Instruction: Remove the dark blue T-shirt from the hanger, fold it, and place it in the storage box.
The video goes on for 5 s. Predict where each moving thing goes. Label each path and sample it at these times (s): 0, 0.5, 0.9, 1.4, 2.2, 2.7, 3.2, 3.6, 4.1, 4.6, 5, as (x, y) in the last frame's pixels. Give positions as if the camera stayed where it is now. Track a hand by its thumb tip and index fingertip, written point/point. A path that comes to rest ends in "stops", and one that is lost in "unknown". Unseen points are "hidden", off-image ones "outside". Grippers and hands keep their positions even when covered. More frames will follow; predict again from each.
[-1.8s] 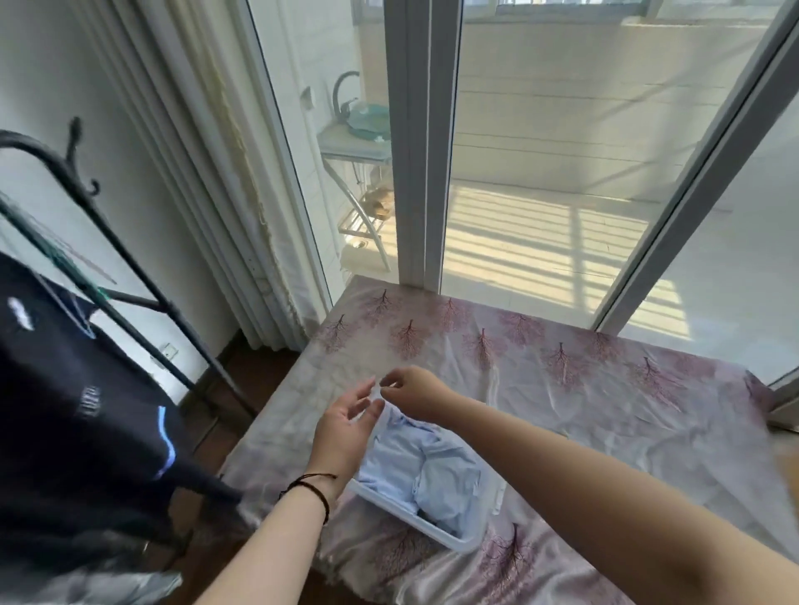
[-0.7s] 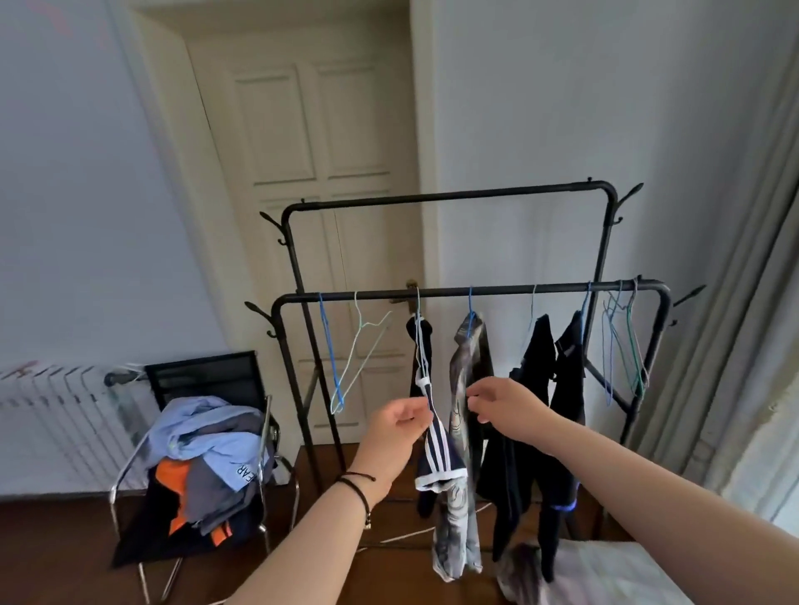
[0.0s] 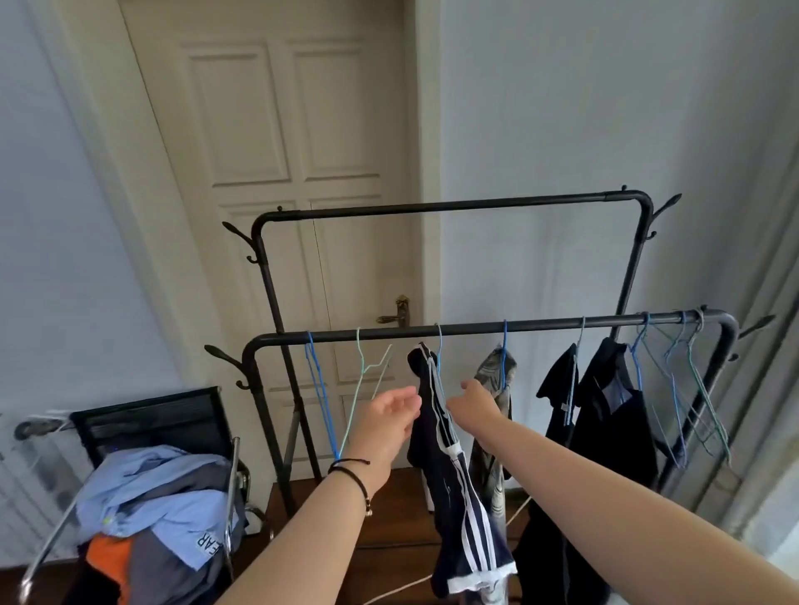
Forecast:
dark blue T-shirt with white stripes: (456, 493) (465, 492) (476, 493) (548, 555) (622, 574) (573, 578) (508, 582) (404, 542) (412, 516) (402, 486) (402, 493)
light blue wire hanger: (438, 380) (439, 377) (454, 365) (554, 410) outside outside (707, 469) (550, 477) (481, 419) (470, 413) (462, 408)
left hand: (419, 400)/(417, 390) (407, 393)/(408, 384) (425, 373)/(424, 361) (503, 384)/(501, 374) (551, 385)/(558, 413) (524, 420)/(519, 430) (585, 514)/(562, 511) (456, 463)/(452, 476) (426, 399)/(425, 409) (425, 386)/(425, 391) (425, 396)/(420, 399)
right hand: (454, 403)/(463, 384) (440, 389)/(436, 395) (456, 379)/(464, 386) (549, 411)/(576, 440) (798, 524)/outside outside (707, 437)/(708, 468) (530, 418)/(519, 434) (466, 397)/(454, 377) (463, 393)/(454, 379) (450, 397)/(453, 389)

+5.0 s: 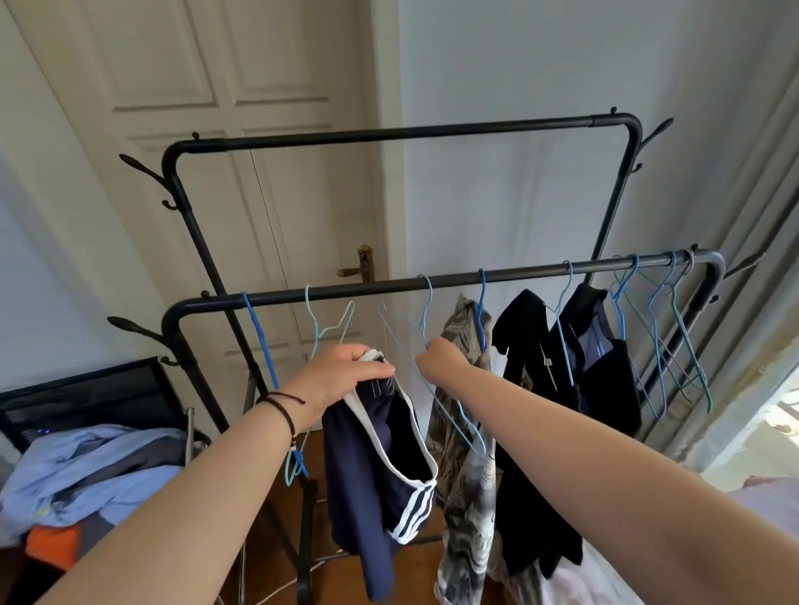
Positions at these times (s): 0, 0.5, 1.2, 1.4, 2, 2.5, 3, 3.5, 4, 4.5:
dark blue T-shirt with white stripes: (372, 468) (394, 520) outside outside outside outside outside outside outside outside
light blue wire hanger: (437, 380) (454, 388) stops
left hand: (393, 373)/(387, 376) (405, 378)/(390, 397) (375, 510)/(382, 509) (424, 546)/(434, 543) outside/(585, 586) (556, 535)/(533, 578) outside outside/(666, 453) outside/(773, 600) outside/(648, 548)
right hand: (422, 366)/(424, 355) (418, 440)/(416, 415) (711, 486)/(682, 482) outside outside outside (759, 576)/outside outside outside outside

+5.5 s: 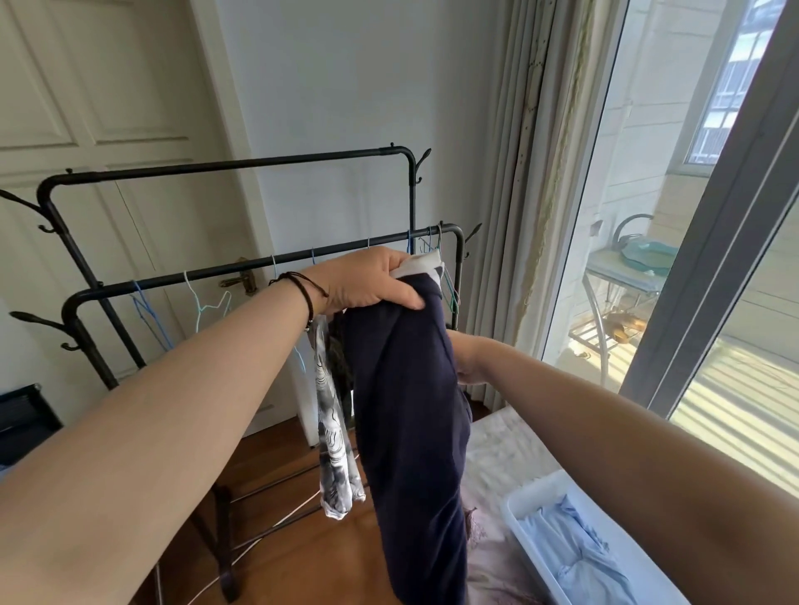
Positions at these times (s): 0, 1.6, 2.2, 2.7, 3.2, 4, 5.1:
dark blue T-shirt with white stripes: (409, 418) (440, 366) (440, 354) (433, 344) (443, 356) (474, 353) (588, 438)
left hand: (417, 307)/(425, 296) (368, 272)/(376, 312) (432, 296)/(425, 283) (421, 279)/(380, 272) (416, 262)/(420, 274) (453, 319)/(440, 289) (550, 429)/(561, 426)
right hand: (403, 358)/(392, 357) (477, 293)/(472, 294) (478, 279)/(454, 299) (453, 318)/(454, 295) (465, 314)/(458, 284) (495, 340)/(483, 333) (617, 441)/(599, 436)

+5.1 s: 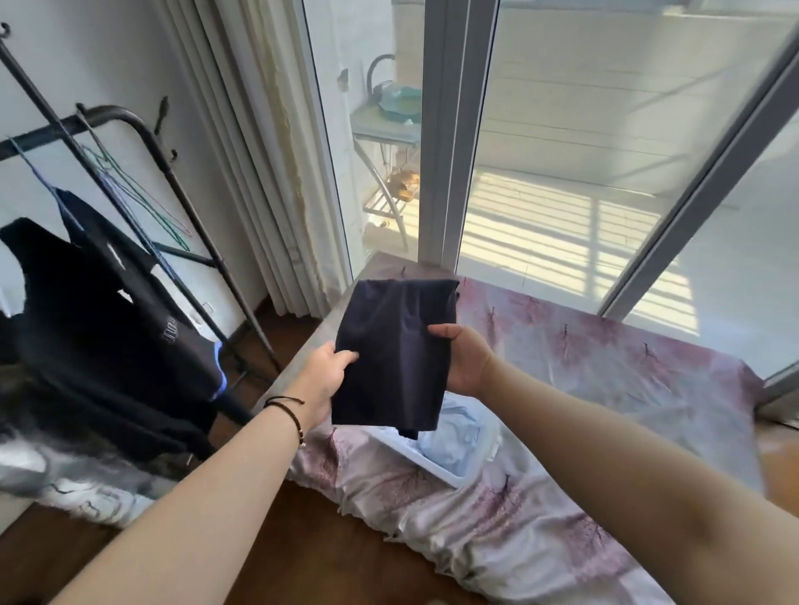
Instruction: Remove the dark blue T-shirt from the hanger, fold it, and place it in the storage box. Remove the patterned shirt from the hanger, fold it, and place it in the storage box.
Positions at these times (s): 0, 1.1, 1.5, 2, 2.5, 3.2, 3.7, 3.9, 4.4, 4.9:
dark blue T-shirt with white stripes: (393, 354) (403, 395) (407, 397) (410, 400) (408, 409) (413, 399) stops
left hand: (355, 357)/(365, 346) (376, 400)/(375, 382) (379, 400)/(390, 398) (384, 399)/(390, 391) (394, 427)/(412, 407) (379, 319)/(371, 312) (253, 248)/(244, 239) (112, 297)/(100, 278) outside outside
right hand: (422, 336)/(406, 335) (420, 390)/(413, 387) (421, 399)/(417, 396) (422, 396)/(432, 398) (409, 403)/(406, 386) (397, 321)/(398, 331) (278, 259)/(271, 243) (193, 298)/(163, 272) outside outside

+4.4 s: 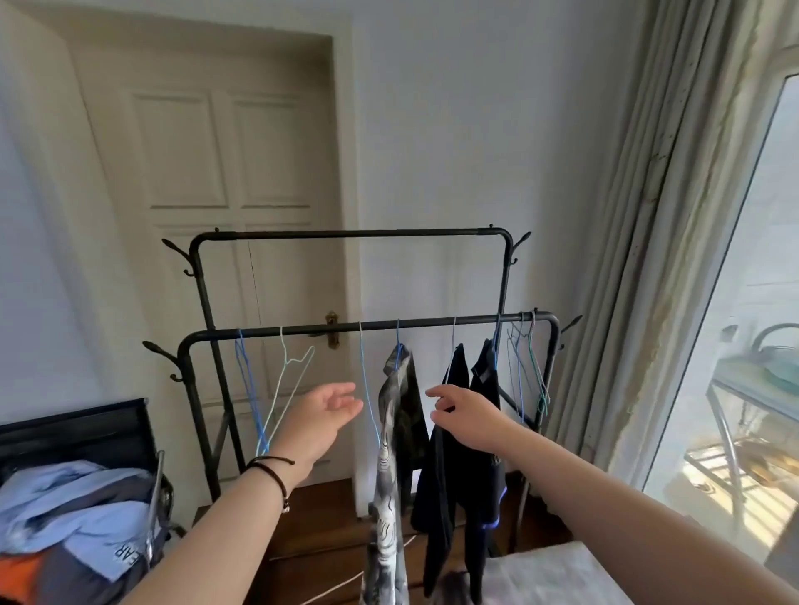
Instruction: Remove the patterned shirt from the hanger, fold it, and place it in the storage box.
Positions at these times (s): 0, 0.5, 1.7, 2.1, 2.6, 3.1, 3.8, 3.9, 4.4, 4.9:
grey patterned shirt: (392, 468) (392, 468) (424, 457) (462, 502) (523, 546) (576, 563) (587, 572) (584, 571) (562, 559) (505, 587)
bright blue hanger: (398, 347) (398, 347) (417, 350) (448, 367) (523, 397) (603, 418) (648, 437) (649, 441) (618, 391) (605, 393)
left hand: (363, 401)/(358, 385) (352, 359)/(350, 347) (386, 359)/(386, 349) (428, 363)/(417, 365) (471, 389)/(460, 401) (525, 405)/(499, 409) (518, 428)/(521, 435) (520, 429)/(520, 438) (523, 426)/(537, 427) (566, 398)/(555, 415)
right hand: (432, 412)/(426, 392) (393, 363)/(388, 360) (412, 338)/(421, 358) (435, 343)/(452, 367) (529, 388)/(560, 413) (633, 408)/(635, 436) (690, 433)/(689, 455) (690, 438)/(687, 460) (684, 394)/(668, 416) (634, 361)/(621, 371)

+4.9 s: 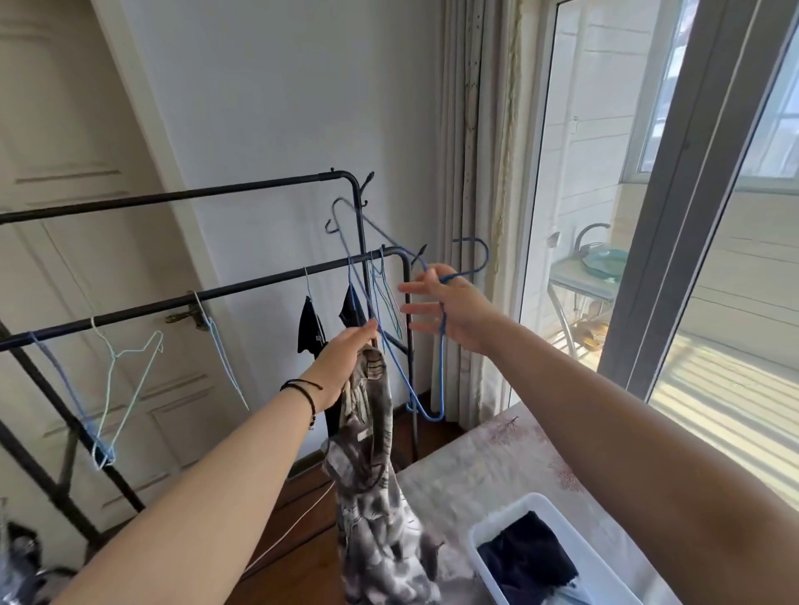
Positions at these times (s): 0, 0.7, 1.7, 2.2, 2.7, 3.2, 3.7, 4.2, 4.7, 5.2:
grey patterned shirt: (375, 493) (350, 482) (266, 440) (223, 408) (245, 412) (251, 436) (312, 479) (391, 485) (384, 496) (367, 485)
bright blue hanger: (402, 306) (382, 378) (284, 303) (246, 299) (221, 307) (222, 350) stops
left hand: (378, 319)/(382, 337) (346, 328)/(352, 339) (257, 347)/(265, 327) (228, 344)/(238, 325) (225, 335)/(233, 315) (239, 314)/(233, 298) (232, 382)/(241, 366) (296, 396)/(283, 398) (302, 400)/(300, 395) (327, 459)/(330, 449)
right hand: (424, 273)/(416, 284) (364, 361)/(364, 357) (314, 346)/(322, 348) (273, 344)/(279, 349) (268, 349)/(280, 354) (276, 395)/(284, 393) (375, 355)/(374, 350) (425, 345)/(413, 351) (420, 339)/(397, 329) (386, 336)/(362, 330)

